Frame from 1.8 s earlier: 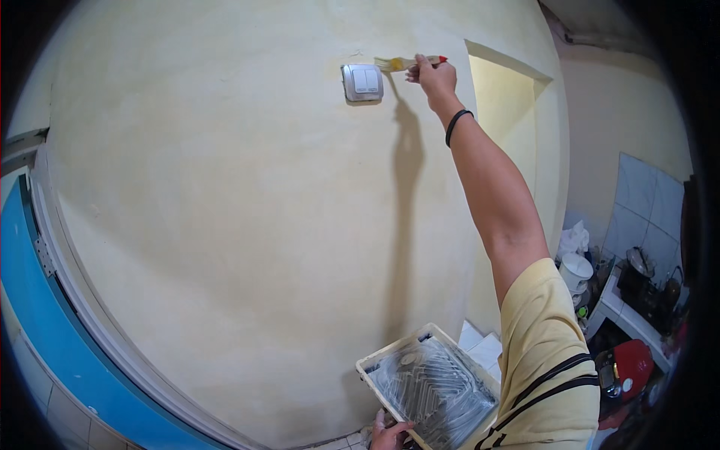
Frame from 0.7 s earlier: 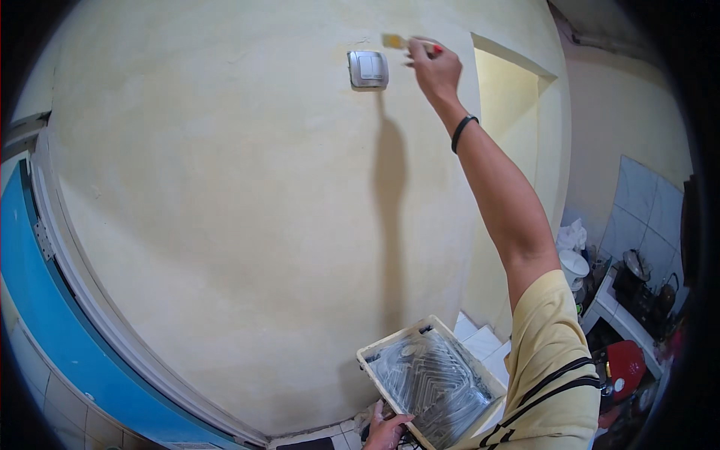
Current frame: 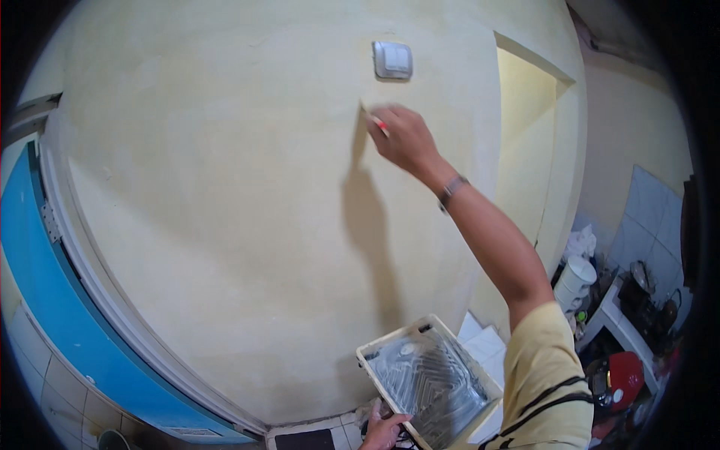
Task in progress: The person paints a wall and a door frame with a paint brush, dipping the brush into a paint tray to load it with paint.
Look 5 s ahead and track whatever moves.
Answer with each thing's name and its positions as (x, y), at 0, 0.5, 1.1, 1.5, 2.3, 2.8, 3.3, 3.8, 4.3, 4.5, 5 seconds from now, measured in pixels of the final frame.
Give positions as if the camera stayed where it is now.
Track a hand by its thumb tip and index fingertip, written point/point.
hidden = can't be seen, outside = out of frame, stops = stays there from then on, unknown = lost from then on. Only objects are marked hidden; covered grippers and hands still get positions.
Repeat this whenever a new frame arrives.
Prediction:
cream paint tray: (431, 382) (423, 369) (452, 366) (456, 371) (457, 372) (452, 369) (452, 370) (453, 368) (437, 359) (404, 362) (317, 406)
red-tipped paint brush: (375, 118) (506, 342) (536, 385) (549, 378) (536, 372) (494, 329) (473, 344) (478, 334) (480, 332) (447, 333) (353, 357)
left hand: (404, 417)/(388, 399) (402, 415)/(396, 395) (414, 399)/(417, 400) (420, 394)/(416, 370) (419, 397)/(416, 372) (420, 402)/(416, 372) (418, 402)/(414, 372) (423, 402)/(416, 373) (429, 393)/(404, 381) (405, 400)/(381, 392) (325, 442)/(300, 440)
right hand: (371, 120)/(376, 118) (511, 345)/(511, 336) (537, 391)/(537, 386) (555, 386)/(555, 379) (546, 372)/(541, 370) (495, 332)/(495, 327) (479, 353)/(474, 342) (484, 344)/(479, 332) (490, 331)/(484, 327) (458, 331)/(455, 331) (358, 354)/(352, 356)

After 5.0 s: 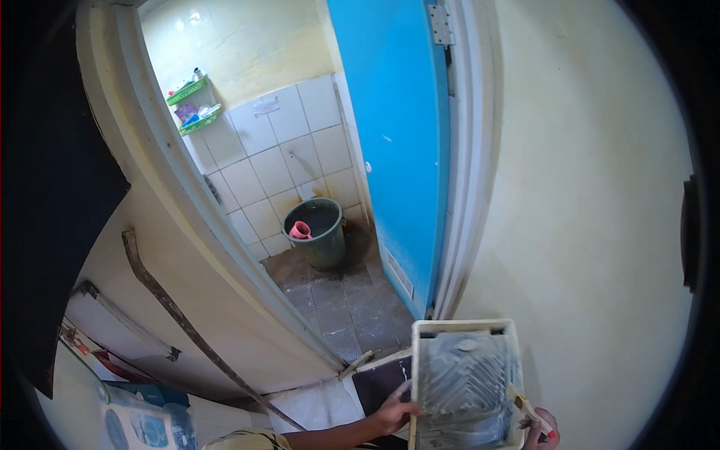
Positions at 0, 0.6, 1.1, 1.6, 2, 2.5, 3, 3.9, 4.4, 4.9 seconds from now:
cream paint tray: (466, 388) (376, 311) (372, 311) (372, 313) (374, 313) (373, 307) stops
red-tipped paint brush: (531, 413) (467, 355) (461, 324) (424, 305) (395, 312) (388, 313) (381, 305) (385, 306) (403, 311) (403, 311)
left hand: (421, 409)/(420, 382) (345, 342)/(339, 323) (344, 339)/(339, 324) (347, 339)/(337, 327) (350, 335)/(339, 325) (348, 336)/(340, 322) (346, 328)/(336, 314) (338, 326)/(333, 308) (346, 330)/(338, 314) (333, 328)/(337, 311)
right hand: (535, 418)/(532, 410) (476, 359)/(473, 359) (467, 325)/(464, 329) (432, 306)/(429, 306) (401, 316)/(399, 313) (391, 317)/(392, 314) (385, 307)/(384, 302) (389, 311)/(389, 304) (406, 316)/(406, 309) (408, 316)/(408, 309)

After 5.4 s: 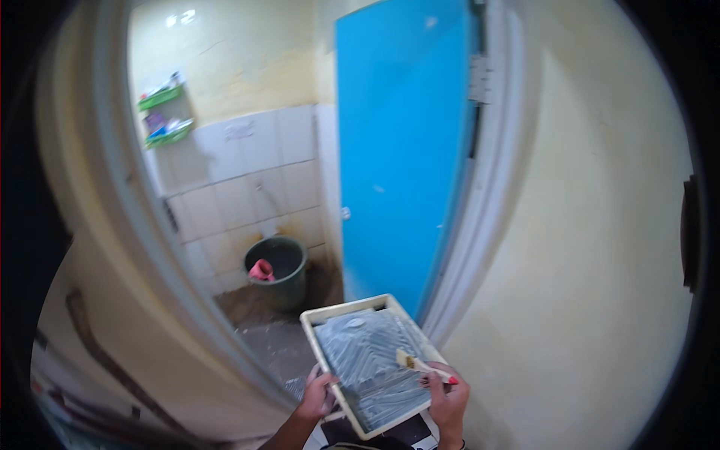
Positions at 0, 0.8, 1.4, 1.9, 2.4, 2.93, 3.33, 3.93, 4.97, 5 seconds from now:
cream paint tray: (378, 362) (378, 360) (371, 360) (372, 362) (374, 359) (366, 359) (339, 379) (304, 406) (313, 383) (315, 377)
red-tipped paint brush: (425, 368) (425, 364) (483, 348) (472, 329) (432, 290) (357, 245) (320, 285) (305, 306) (335, 298) (334, 287)
left hand: (334, 376)/(332, 361) (340, 382)/(335, 366) (331, 375)/(332, 362) (330, 374)/(329, 360) (330, 373)/(329, 368) (337, 390)/(337, 384) (354, 410)/(340, 415) (362, 413)/(341, 430) (363, 385)/(361, 391) (366, 381)/(362, 389)
right hand: (431, 373)/(427, 366) (436, 366)/(432, 360) (494, 349)/(490, 343) (481, 328)/(477, 323) (444, 286)/(438, 283) (366, 237)/(358, 237) (321, 277)/(315, 282) (308, 301)/(301, 304) (336, 290)/(331, 294) (333, 277)/(329, 282)

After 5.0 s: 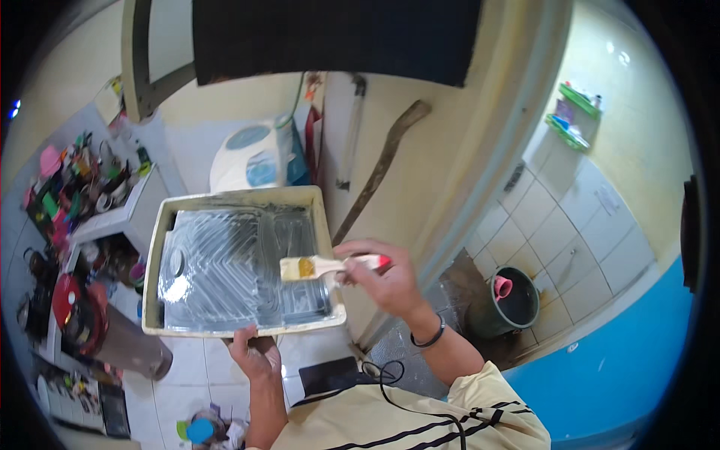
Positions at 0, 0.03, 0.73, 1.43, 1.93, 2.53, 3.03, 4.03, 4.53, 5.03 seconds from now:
cream paint tray: (242, 263) (243, 262) (261, 252) (266, 251) (273, 250) (276, 248) (267, 252) (262, 250) (261, 244) (287, 265)
red-tipped paint brush: (333, 265) (345, 258) (545, 56) (460, 28) outside (480, 31) (358, 246) (298, 328) (301, 335) (276, 311)
left hand: (246, 326)/(238, 321) (246, 327)/(235, 318) (240, 325)/(238, 303) (245, 324)/(242, 304) (249, 323)/(252, 291) (252, 326)/(255, 287) (248, 327)/(247, 290) (244, 323)/(246, 291) (251, 327)/(243, 291) (245, 319)/(231, 276)
right hand: (349, 267)/(340, 261) (364, 253)/(354, 249) (556, 33)/(555, 54) outside/(486, 22) outside outside/(503, 11) (354, 248)/(365, 246) (299, 341)/(297, 333) (298, 339)/(303, 340) (279, 298)/(279, 306)

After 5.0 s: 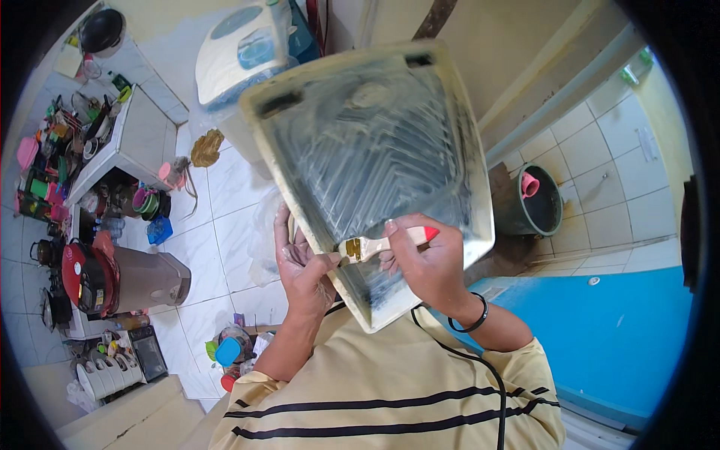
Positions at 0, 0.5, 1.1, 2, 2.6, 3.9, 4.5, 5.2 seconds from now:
cream paint tray: (377, 178) (386, 210) (345, 207) (266, 228) (268, 218) (287, 197) (299, 193) (287, 200)
red-tipped paint brush: (382, 244) (370, 152) (427, 168) hidden hidden hidden (565, 69) (287, 130)
left hand: (333, 259)/(292, 199) (331, 251)/(305, 202) (280, 258)/(268, 217) (244, 273)/(247, 267) (246, 263)/(244, 271) (260, 257)/(258, 244) (279, 249)/(274, 222) (286, 266)/(273, 229)
right hand: (387, 228)/(383, 237) (379, 159)/(382, 138) (439, 165)/(432, 156) unknown

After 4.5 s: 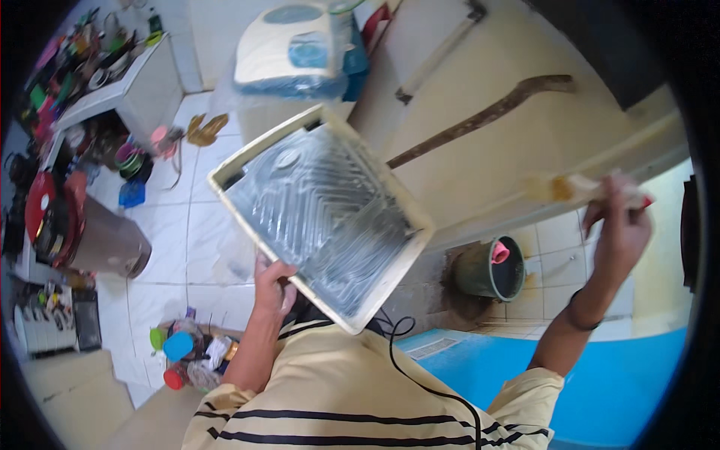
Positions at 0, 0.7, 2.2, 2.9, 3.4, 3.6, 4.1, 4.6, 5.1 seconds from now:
red-tipped paint brush: (585, 190) (345, 156) (331, 123) (342, 117) (346, 168) (343, 182) (365, 147) (324, 138) (326, 149)
left hand: (288, 266)/(287, 237) (296, 285)/(285, 245) stops
right hand: (610, 178)/(604, 178) (347, 159)/(346, 149) (330, 117)/(329, 117) (346, 110)/(344, 112) (351, 159)/(348, 166) (351, 175)/(348, 182) (380, 141)/(376, 144) (325, 131)/(326, 130) (331, 146)/(331, 142)

